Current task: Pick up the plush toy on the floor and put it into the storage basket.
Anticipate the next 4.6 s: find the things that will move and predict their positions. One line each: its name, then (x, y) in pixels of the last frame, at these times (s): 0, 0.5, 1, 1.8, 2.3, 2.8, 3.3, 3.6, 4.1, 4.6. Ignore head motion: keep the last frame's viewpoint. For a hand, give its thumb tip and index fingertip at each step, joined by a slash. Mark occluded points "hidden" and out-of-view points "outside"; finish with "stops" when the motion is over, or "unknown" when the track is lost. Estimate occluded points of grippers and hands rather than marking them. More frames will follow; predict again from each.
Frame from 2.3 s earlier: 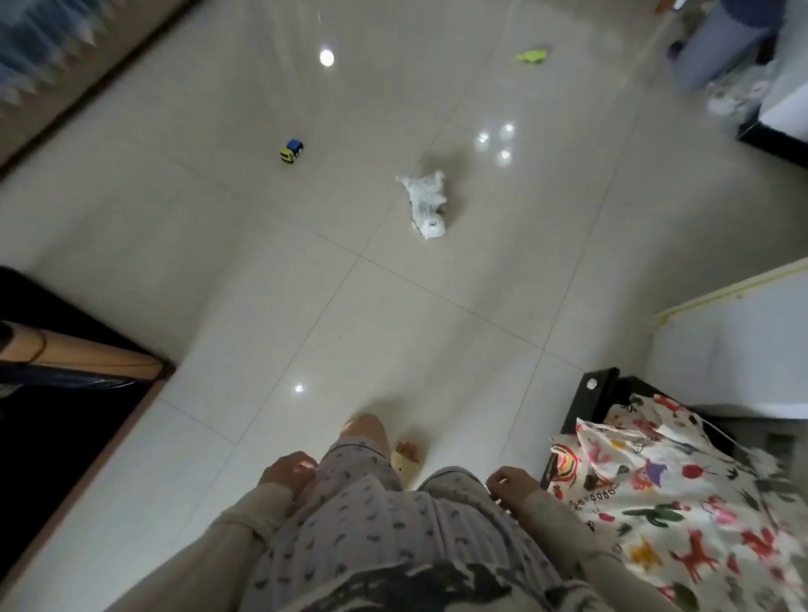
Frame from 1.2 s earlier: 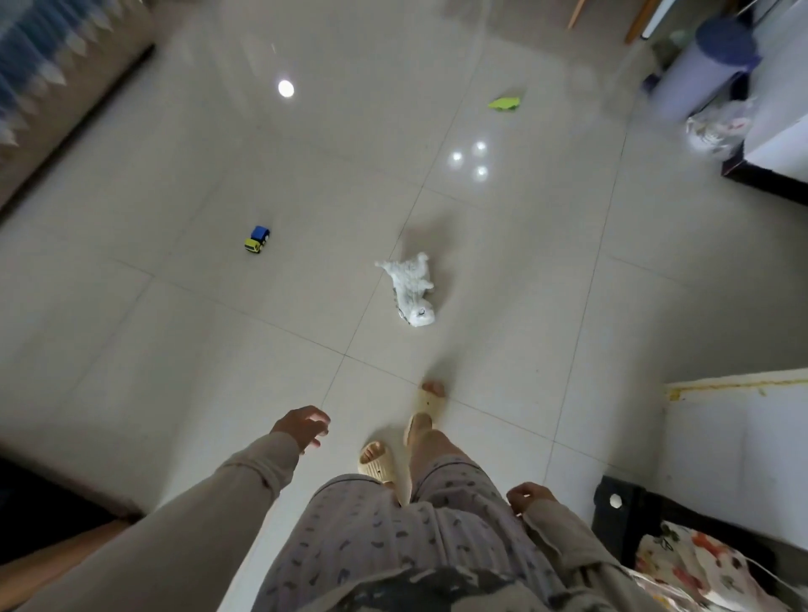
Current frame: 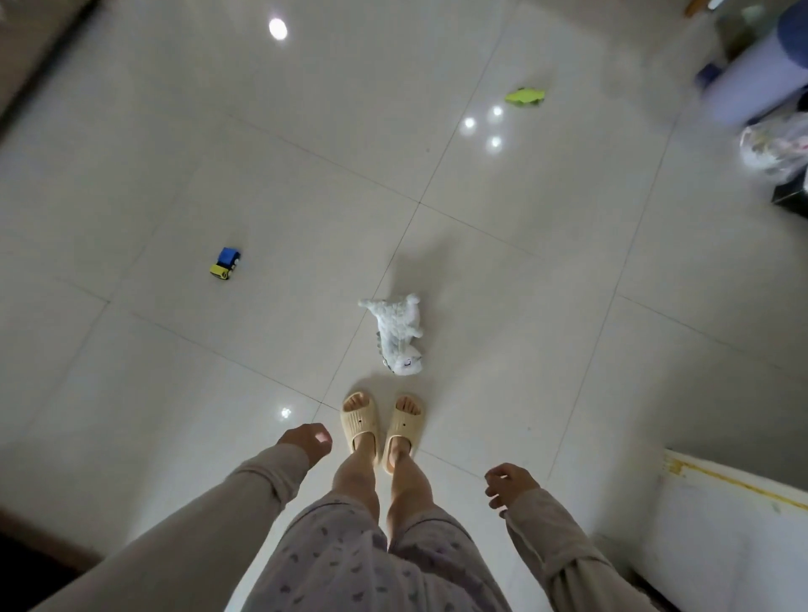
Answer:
white plush dinosaur: (396, 331) (396, 331) (396, 334) (397, 399) (404, 399) (350, 326) (321, 141) (311, 76) outside outside
left hand: (322, 442)/(324, 440) (364, 350)/(360, 350) (395, 303)/(385, 310) (331, 366)/(341, 377) (314, 402)/(313, 371) (265, 345)/(266, 319) (233, 126)/(234, 107) (228, 55)/(230, 40) outside outside
right hand: (491, 481)/(489, 487) (425, 380)/(421, 381) (414, 365)/(414, 369) (484, 379)/(478, 391) (500, 374)/(502, 362) (450, 279)/(444, 269) (419, 112)/(419, 114) (406, 54)/(409, 64) outside outside

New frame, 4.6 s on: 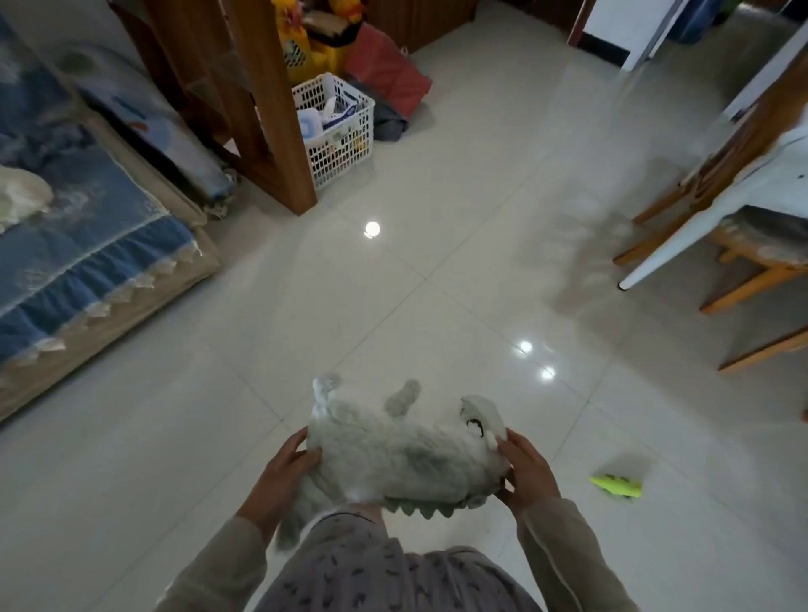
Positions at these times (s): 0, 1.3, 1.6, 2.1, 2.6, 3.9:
white plush dinosaur: (396, 461) (440, 137) (415, 98) (411, 39) (393, 13) (331, 58)
left hand: (318, 452)/(325, 432) (391, 140)/(389, 135) (369, 96)/(370, 89) (371, 33)/(372, 24) (363, 21)/(358, 18) (310, 63)/(305, 73)
right hand: (490, 438)/(489, 426) (496, 123)/(493, 123) (467, 92)/(465, 95) (457, 37)/(456, 40) outside (352, 39)/(353, 47)

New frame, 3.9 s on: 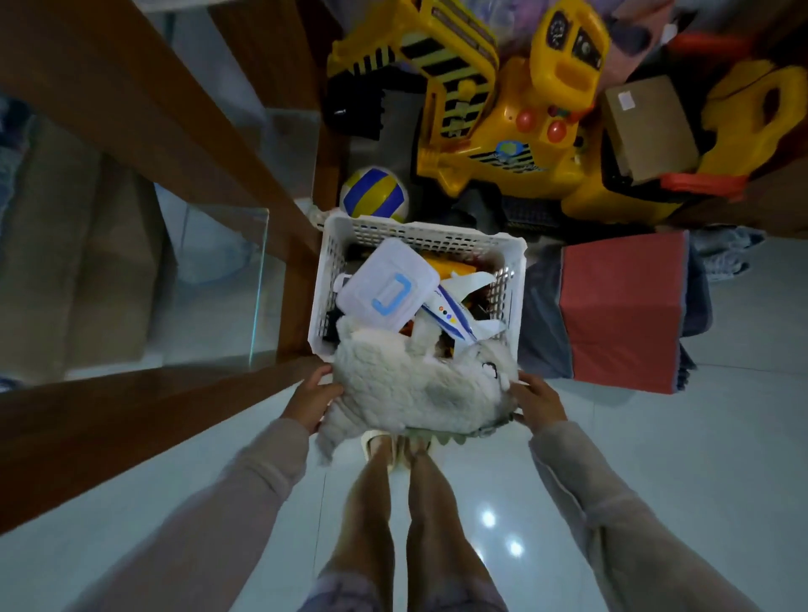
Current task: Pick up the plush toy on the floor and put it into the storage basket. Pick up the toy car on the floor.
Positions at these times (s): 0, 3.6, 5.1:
left hand: (342, 386)/(340, 367) outside outside
right hand: (505, 386)/(505, 378) outside/(290, 600) outside

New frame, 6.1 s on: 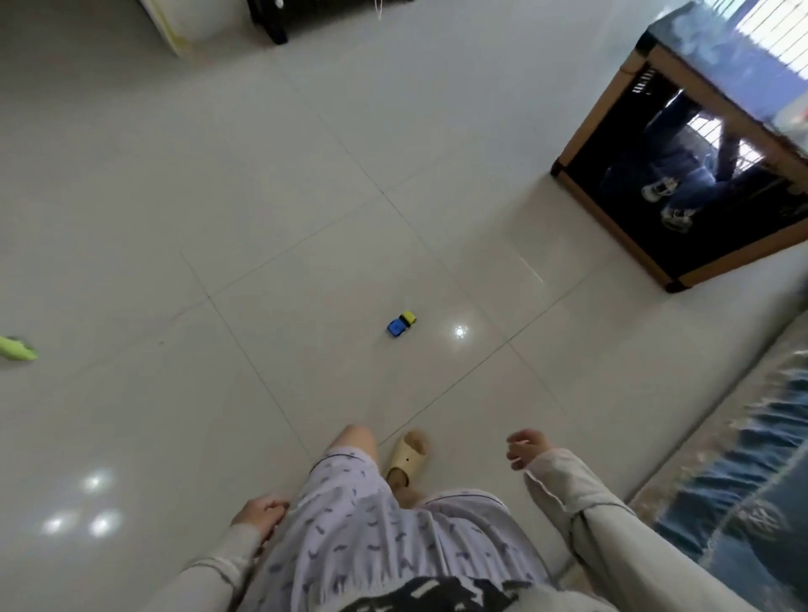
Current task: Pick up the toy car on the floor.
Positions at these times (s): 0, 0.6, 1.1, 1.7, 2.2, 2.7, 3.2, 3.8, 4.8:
blue and yellow toy truck: (401, 324) (401, 324) (401, 324) (403, 328) (429, 307) (462, 256) (394, 237) (268, 208) outside
left hand: (282, 514)/(289, 520) (329, 334)/(336, 334) (353, 313)/(359, 311) (348, 322)/(352, 322) (338, 311)/(343, 316) (303, 291)/(308, 288) (342, 414)/(348, 407) (242, 395)/(248, 393) (23, 343)/(27, 331)
right hand: (519, 454)/(509, 448) (495, 396)/(490, 387) (438, 315)/(436, 318) (412, 329)/(407, 322) (430, 316)/(444, 312) (452, 278)/(464, 277) (409, 254)/(418, 251) (274, 223)/(286, 213) outside

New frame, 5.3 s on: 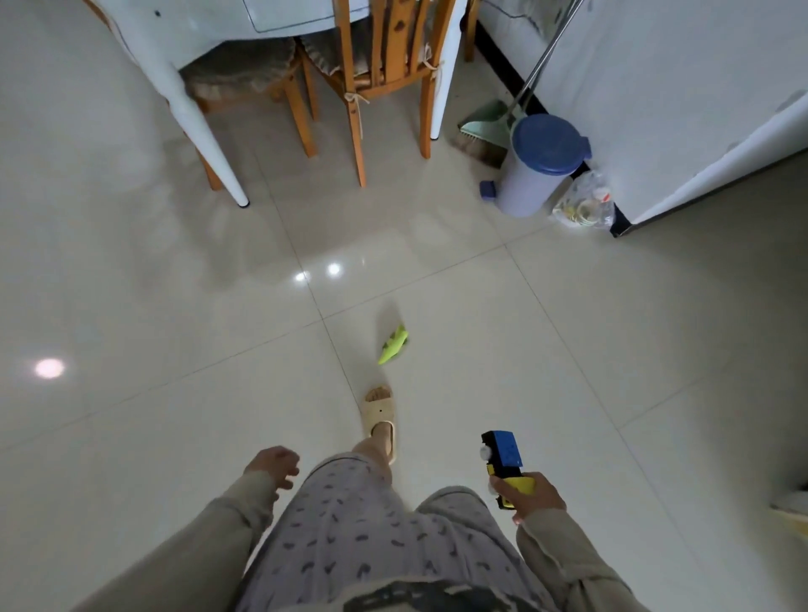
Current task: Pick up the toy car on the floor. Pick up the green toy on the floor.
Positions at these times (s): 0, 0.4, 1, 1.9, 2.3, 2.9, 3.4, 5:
blue and yellow toy truck: (506, 467) (500, 381) (465, 346) (462, 343) (489, 332) (468, 310) (312, 277) outside
green toy crocodile: (394, 344) (394, 344) (394, 344) (374, 344) (323, 365) (321, 445) (260, 489) outside
left hand: (294, 462)/(297, 467) (348, 316)/(356, 319) (400, 347)/(389, 342) (387, 336)/(372, 351) (341, 339)/(326, 353) (318, 415)/(335, 453) (260, 474)/(270, 496) outside
right hand: (490, 484)/(503, 486) (486, 395)/(496, 404) (458, 350)/(467, 354) (453, 349)/(464, 354) (479, 346)/(491, 351) (470, 331)/(475, 330) (323, 294)/(327, 283) outside

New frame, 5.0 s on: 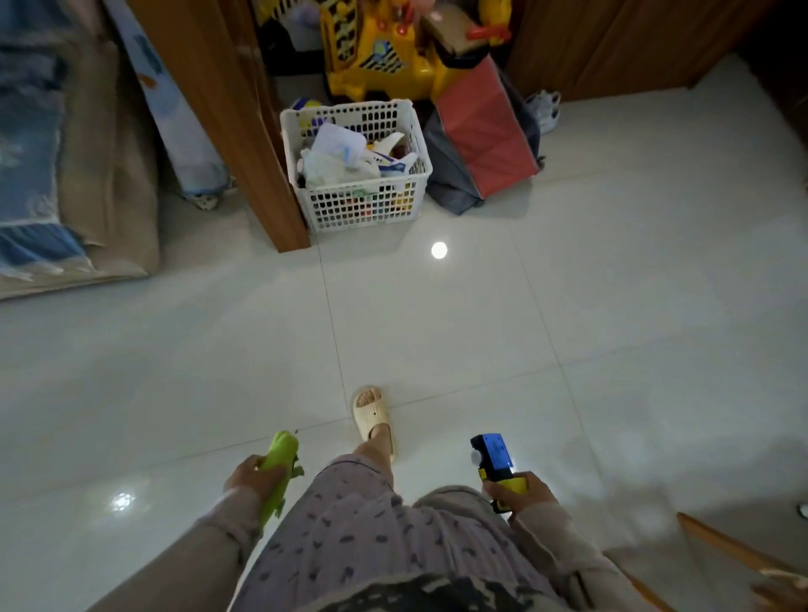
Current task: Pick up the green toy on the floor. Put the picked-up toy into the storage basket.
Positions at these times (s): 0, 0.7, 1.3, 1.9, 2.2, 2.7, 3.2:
blue and yellow toy truck: (497, 469) (512, 230) (479, 121) (450, 104) (406, 114) (386, 166) (386, 167)
green toy crocodile: (278, 472) (343, 263) (338, 156) (322, 76) (338, 102) (347, 134) (350, 133)
left hand: (291, 462)/(281, 474) (348, 262)/(338, 285) (346, 165)/(331, 191) (330, 93)/(316, 106) (342, 120)/(332, 124) (351, 146)/(348, 144) (352, 144)/(351, 142)
right hand: (485, 490)/(488, 497) (507, 248)/(509, 255) (476, 139)/(482, 139) (444, 121)/(449, 118) (406, 131)/(407, 126) (381, 171)/(396, 177) (391, 169)/(395, 176)

